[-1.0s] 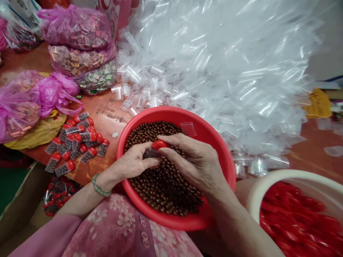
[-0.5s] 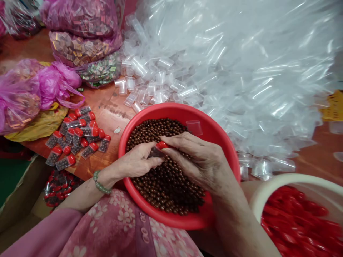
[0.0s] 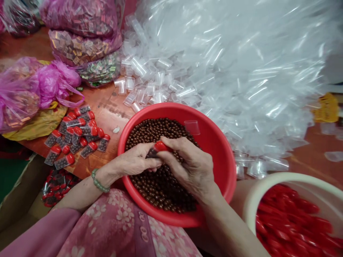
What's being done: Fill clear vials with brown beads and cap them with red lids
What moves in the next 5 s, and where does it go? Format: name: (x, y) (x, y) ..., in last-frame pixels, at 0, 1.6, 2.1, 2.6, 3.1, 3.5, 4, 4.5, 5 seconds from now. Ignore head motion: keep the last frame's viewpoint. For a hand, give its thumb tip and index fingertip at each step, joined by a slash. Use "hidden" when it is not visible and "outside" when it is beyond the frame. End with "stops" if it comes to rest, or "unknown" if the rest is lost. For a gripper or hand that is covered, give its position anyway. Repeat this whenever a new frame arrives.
clear plastic vial: (152, 153) (130, 165) hidden hidden hidden hidden hidden hidden hidden
red lid: (162, 146) (133, 157) hidden hidden hidden hidden hidden hidden hidden
clear plastic vial: (192, 128) (192, 128) (190, 132) (161, 157) (156, 165) (148, 147) (162, 157) (156, 155) (156, 152)
left hand: (168, 163)/(161, 162) (137, 147)/(141, 164) unknown
right hand: (158, 154)/(158, 141) (165, 144)/(161, 130) (187, 127)/(185, 126) (156, 151)/(159, 154) (152, 157)/(156, 159) (154, 148)/(149, 149) (194, 149)/(196, 146) (192, 142)/(192, 135) (195, 151)/(197, 142)

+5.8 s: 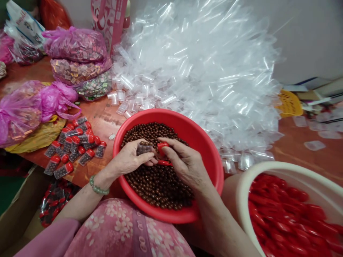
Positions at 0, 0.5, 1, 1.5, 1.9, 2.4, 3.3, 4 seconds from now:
red lid: (162, 148) (158, 142) (163, 145) (161, 144) (161, 138) (152, 140) (153, 142) (148, 142)
right hand: (163, 148)/(155, 140) (159, 144)/(154, 137) (165, 147)/(159, 143) (162, 147)/(156, 142) (162, 140)/(160, 132) (155, 142)/(151, 136) (155, 144)/(154, 138) (151, 145)/(150, 140)

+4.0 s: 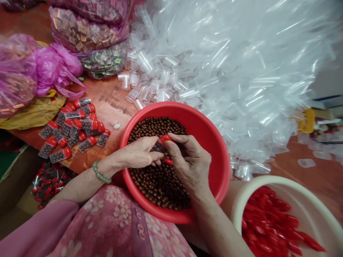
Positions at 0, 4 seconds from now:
left hand: (163, 156)/(167, 152) (249, 114)/(264, 91)
right hand: (167, 144)/(166, 137) (256, 119)/(258, 102)

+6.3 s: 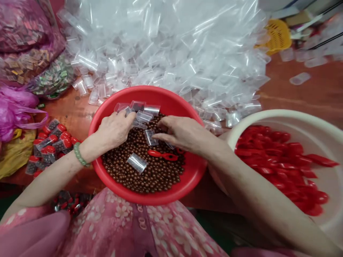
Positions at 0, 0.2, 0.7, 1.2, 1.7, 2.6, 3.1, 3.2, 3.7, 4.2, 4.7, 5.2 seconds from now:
clear plastic vial: (151, 137) (152, 134) hidden hidden hidden (141, 145) (135, 143) (136, 146) (140, 147) (132, 151) (131, 145) (137, 150)
red lid: (162, 155) (162, 155) (162, 155) (162, 155) (162, 155) (162, 155) (157, 161) (156, 160) (170, 141) (147, 145) (149, 132) (152, 124)
clear plastic vial: hidden hidden (126, 144) (126, 142) (124, 142) (116, 133) stops
left hand: (128, 125)/(132, 118) (125, 134)/(140, 117) (129, 152)/(135, 138) (122, 145)/(128, 139) (118, 144)/(120, 142) (144, 154)/(146, 129) (143, 149)/(146, 143) (141, 150)/(145, 144) (144, 152)/(148, 147) (140, 159)/(148, 151) (141, 153)/(141, 147) (153, 159)/(150, 149)
right hand: (153, 133)/(159, 130) (148, 141)/(154, 134) (159, 138)/(150, 136) unknown

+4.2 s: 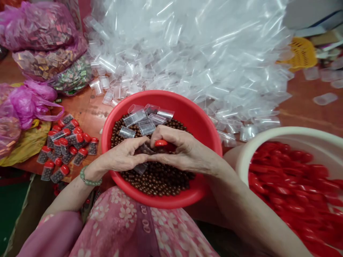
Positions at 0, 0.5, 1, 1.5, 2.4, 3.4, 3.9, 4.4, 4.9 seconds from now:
clear plastic vial: (145, 150) (145, 143) (152, 148) (144, 144) (148, 149) (141, 155) (138, 163) hidden hidden
red lid: (162, 144) (165, 133) (169, 125) (158, 139) (151, 141) (143, 144) (137, 152) (79, 154) hidden
clear plastic vial: (188, 142) (188, 142) (188, 142) (188, 142) (188, 142) (188, 142) (188, 142) (183, 140) (170, 142)
left hand: (152, 159)/(160, 152) (154, 153)/(154, 147) (168, 158)/(164, 150) (158, 150)/(155, 143) (160, 155)/(165, 147) (143, 133)/(152, 144) (138, 148)/(142, 151) (74, 161)/(81, 149) (130, 159)/(129, 147)
right hand: (148, 157)/(157, 152) (166, 133)/(151, 132) (169, 125)/(165, 109) (162, 135)/(157, 133) (154, 144)/(155, 139) (137, 160)/(139, 137) (137, 166)/(137, 146) (181, 145)/(183, 136) (170, 145)/(170, 139)

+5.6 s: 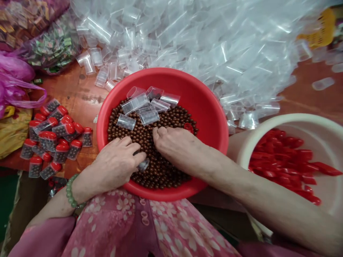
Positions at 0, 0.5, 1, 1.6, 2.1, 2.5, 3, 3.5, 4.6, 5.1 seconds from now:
clear plastic vial: hidden hidden (149, 151) (146, 147) (140, 143) (148, 139) (145, 138) (143, 141) (141, 145) (142, 149)
red lid: (189, 128) (189, 128) (189, 128) (189, 128) (189, 128) (189, 130) (191, 133) (171, 136) (163, 139) (149, 138)
left hand: (136, 165)/(141, 158) (135, 125)/(136, 116) (140, 156)/(148, 128) (151, 155)/(158, 143) (148, 150)/(152, 142) (152, 148)/(159, 142) (156, 145)/(155, 137) (160, 150)/(154, 141) (163, 160)/(152, 148) (158, 161)/(156, 151)
right hand: (163, 140)/(156, 141) (149, 157)/(143, 158) (151, 160)/(134, 147) (153, 156)/(143, 139) (168, 155)/(168, 149) (195, 134)/(197, 131) (186, 133)/(190, 117) (177, 128)/(176, 126) (159, 144)/(160, 132) (150, 143)/(142, 131)

